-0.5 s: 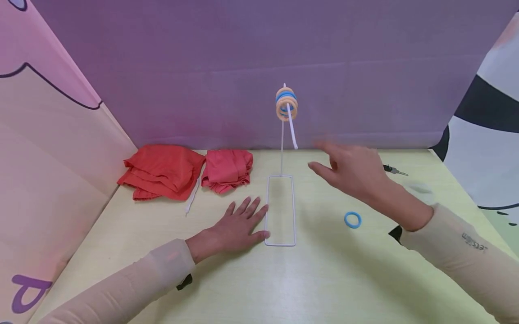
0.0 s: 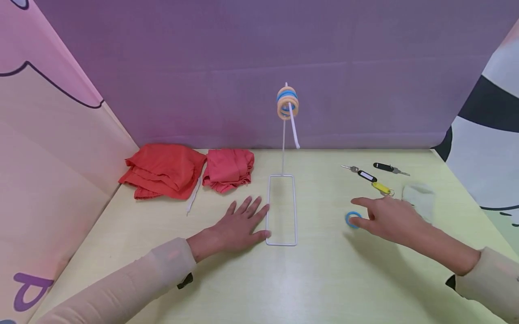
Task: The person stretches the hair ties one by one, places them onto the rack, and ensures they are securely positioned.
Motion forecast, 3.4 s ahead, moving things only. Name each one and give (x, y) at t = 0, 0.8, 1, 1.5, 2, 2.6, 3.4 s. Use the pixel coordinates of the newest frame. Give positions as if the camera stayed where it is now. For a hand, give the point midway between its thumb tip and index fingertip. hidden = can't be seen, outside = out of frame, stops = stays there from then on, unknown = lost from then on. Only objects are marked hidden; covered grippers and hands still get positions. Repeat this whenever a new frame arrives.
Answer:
blue hair tie: (354, 220) (355, 220) (355, 219) (353, 216) (340, 192) (312, 161) (293, 118)
right hand: (341, 210) (343, 219) (343, 219) (343, 215) (330, 194) (304, 163) (292, 120)

